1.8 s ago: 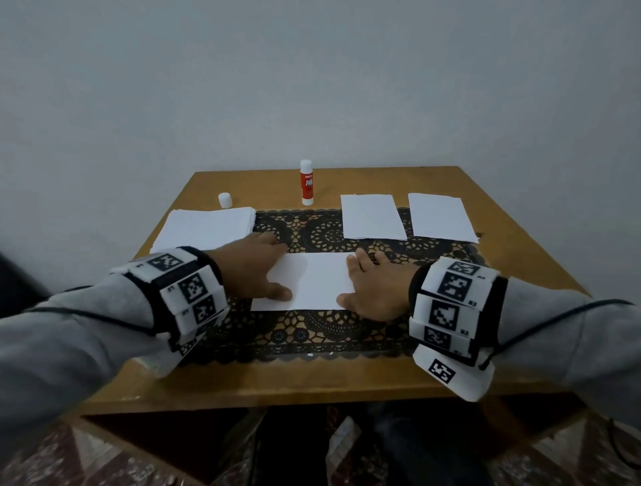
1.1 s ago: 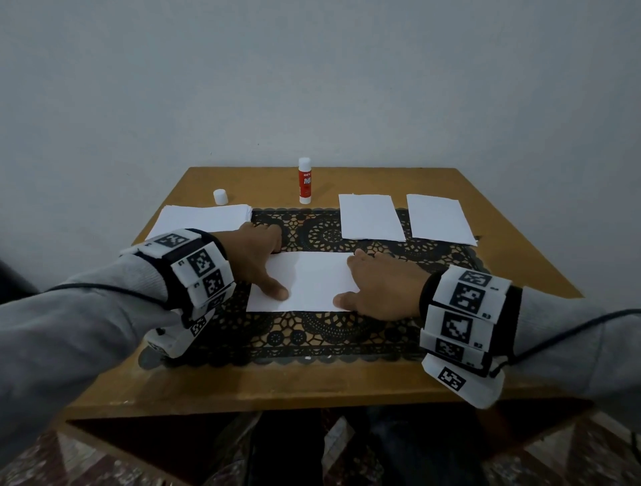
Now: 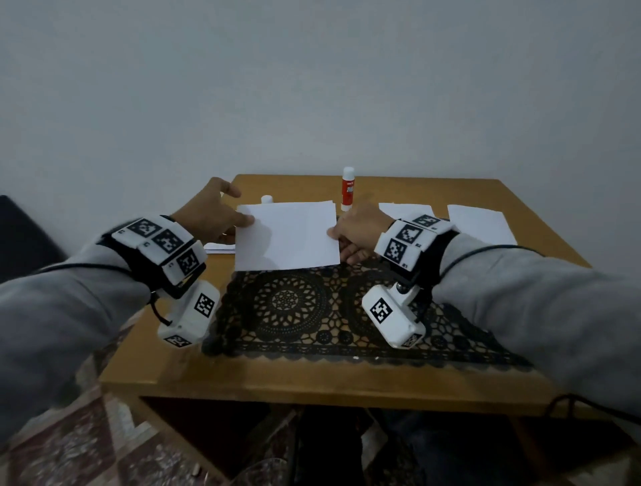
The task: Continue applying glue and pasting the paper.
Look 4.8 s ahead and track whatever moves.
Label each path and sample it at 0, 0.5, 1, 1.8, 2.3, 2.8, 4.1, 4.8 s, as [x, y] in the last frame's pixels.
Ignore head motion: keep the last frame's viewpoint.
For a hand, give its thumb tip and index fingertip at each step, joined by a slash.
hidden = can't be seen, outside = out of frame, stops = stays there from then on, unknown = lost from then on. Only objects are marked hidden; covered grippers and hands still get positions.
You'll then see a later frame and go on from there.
white glued paper sheet: [287, 235] [254, 222] [256, 226] stops
white paper sheet: [407, 211] [407, 211] [412, 217] [420, 225] [424, 225] [425, 221] [382, 270] [392, 286]
left hand: [252, 220]/[242, 198] [219, 231]/[224, 216] [242, 231]/[250, 213] [409, 243]/[409, 225] [412, 240]/[410, 229] [400, 226]/[399, 229] [333, 270]/[345, 277] [339, 274]/[351, 285]

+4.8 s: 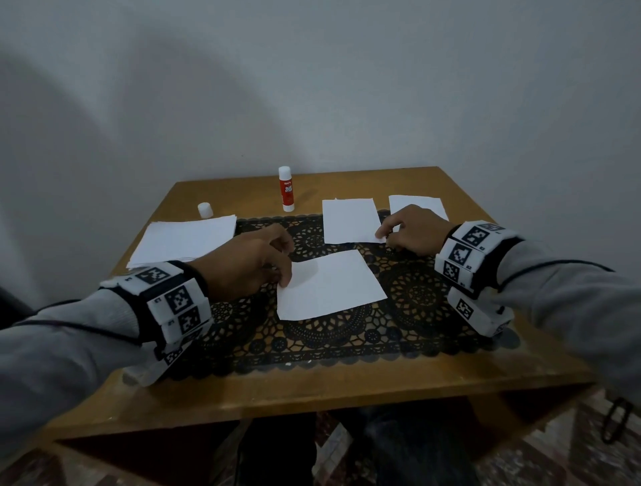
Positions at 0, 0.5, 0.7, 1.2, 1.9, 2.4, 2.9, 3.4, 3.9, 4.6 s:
red and white glue stick: [286, 188] [286, 188] [286, 188] [286, 188] [287, 188] [307, 183] [321, 216] [287, 240] [306, 240] [347, 235]
left hand: [276, 278]/[287, 289] [274, 273]/[294, 286] [286, 282]/[296, 282] [303, 287]/[302, 269] [304, 286]/[302, 268] [304, 288]/[302, 269] [326, 317]/[328, 292] [324, 322]/[326, 291] [318, 314]/[318, 299] [319, 304]/[330, 289]
right hand: [386, 237]/[376, 236] [387, 238]/[376, 236] [387, 239]/[376, 237] [360, 203]/[362, 207] [276, 199]/[286, 189] [302, 198]/[310, 196] [310, 216]/[318, 208] [276, 244]/[287, 237] [296, 239]/[308, 235] [336, 235]/[342, 231]

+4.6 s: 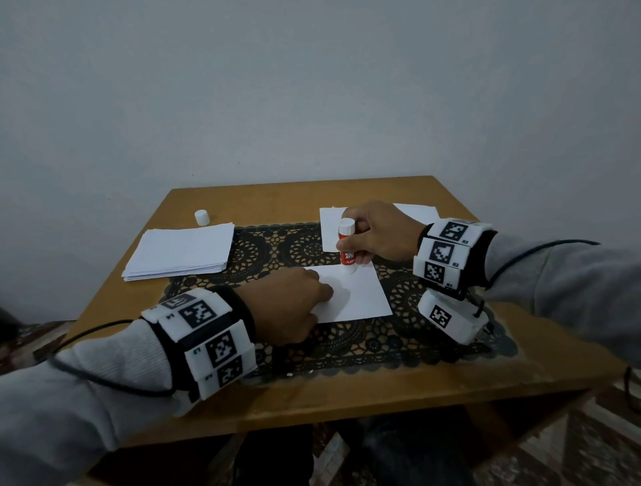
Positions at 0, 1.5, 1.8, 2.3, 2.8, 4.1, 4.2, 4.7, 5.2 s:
white paper sheet: [340, 295] [340, 295] [340, 295] [340, 295] [336, 292] [339, 299] [339, 300] [321, 292] [322, 302]
red and white glue stick: [347, 243] [366, 246] [370, 255] [378, 274] [389, 285] [402, 264] [402, 262] [384, 248] [345, 241]
left hand: [319, 313]/[330, 297] [325, 310]/[355, 272] [325, 311]/[353, 272] [326, 310]/[354, 271] [323, 313]/[337, 254] [324, 294]/[337, 251] [325, 288]/[340, 253] [303, 279]/[308, 269] [306, 302]/[301, 284]
right hand: [336, 243]/[342, 240] [353, 241]/[365, 235] [354, 251]/[369, 248] [359, 270]/[375, 269] [373, 268]/[384, 276] [390, 245]/[397, 256] [388, 243]/[397, 254] [373, 233]/[379, 235] [334, 232]/[349, 230]

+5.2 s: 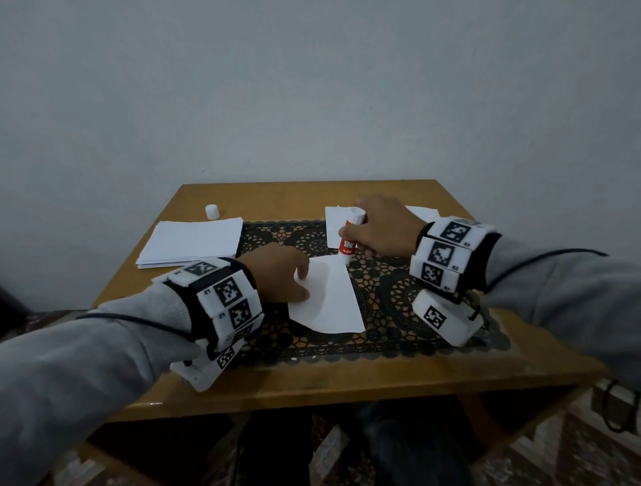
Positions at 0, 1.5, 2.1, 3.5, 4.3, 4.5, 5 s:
red and white glue stick: [350, 235] [344, 255] [353, 282] [391, 249] [356, 242] [349, 243] [360, 265]
left hand: [309, 293]/[305, 277] [314, 299]/[322, 267] [313, 303]/[321, 268] [302, 260]/[316, 237] [290, 293]/[315, 268] [295, 290]/[329, 268] [295, 290]/[329, 268]
right hand: [339, 228]/[353, 227] [332, 251]/[343, 241] [337, 282]/[344, 267] [378, 241]/[383, 240] [346, 237]/[352, 229] [342, 240]/[347, 232] [347, 262]/[361, 261]

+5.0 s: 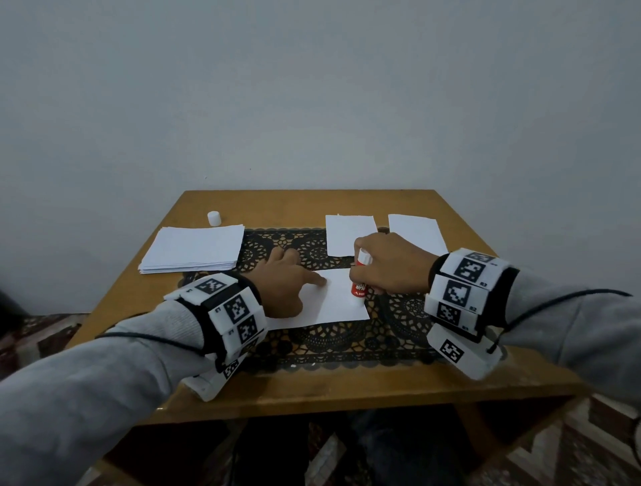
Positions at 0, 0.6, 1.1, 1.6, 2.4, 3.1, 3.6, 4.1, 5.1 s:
red and white glue stick: [361, 275] [348, 207] [306, 200] stops
white paper sheet: [417, 233] [417, 233] [417, 233] [417, 233] [417, 233] [409, 228] [408, 227] [406, 226] [410, 211]
left hand: [295, 297]/[329, 276] [299, 305]/[326, 282] [303, 309]/[328, 280] [302, 308]/[328, 279] [298, 305]/[326, 279] [299, 306]/[325, 281] [299, 306]/[325, 281] [300, 305]/[325, 280] [302, 300]/[325, 281]
right hand: [347, 271]/[360, 270] [347, 216]/[347, 214] [305, 211]/[313, 197] [307, 213]/[319, 193] [410, 255]/[414, 240] [413, 248]/[438, 238] [405, 248]/[434, 237] [415, 248]/[436, 238] [426, 218]/[430, 223]

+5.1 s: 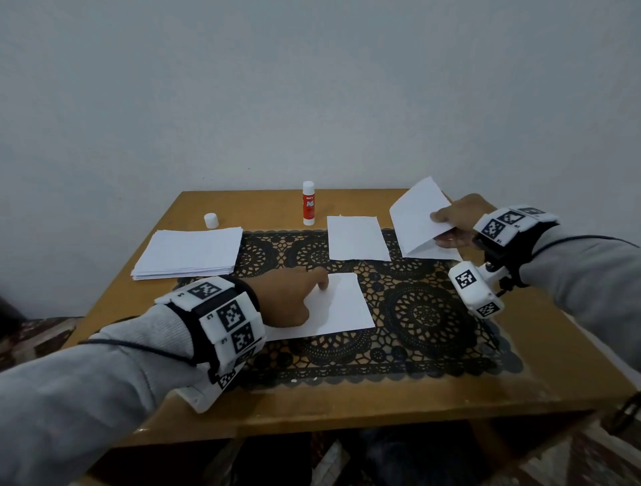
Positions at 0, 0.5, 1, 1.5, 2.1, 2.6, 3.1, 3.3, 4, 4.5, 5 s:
white paper sheet: [422, 215] [389, 211] [332, 264] [314, 283] [315, 296] [315, 302] [315, 306] [316, 309] [309, 308] [318, 307] [308, 309]
left hand: [303, 308]/[327, 287] [306, 235]/[305, 239] [278, 245]/[284, 254] [265, 287]/[261, 293] [264, 290]/[252, 300] [265, 297]/[254, 307] [267, 301]/[254, 311] [272, 302]/[260, 295] [294, 331]/[285, 282] [317, 329]/[307, 284] [284, 336]/[278, 287]
right hand: [433, 219]/[437, 224] [413, 211]/[402, 207] [354, 255]/[344, 251] [355, 283]/[358, 277] [358, 287]/[365, 292] [358, 293]/[365, 296] [356, 297]/[367, 299] [355, 300]/[366, 290] [312, 325]/[316, 281] [344, 316]/[339, 278] [329, 321]/[330, 280]

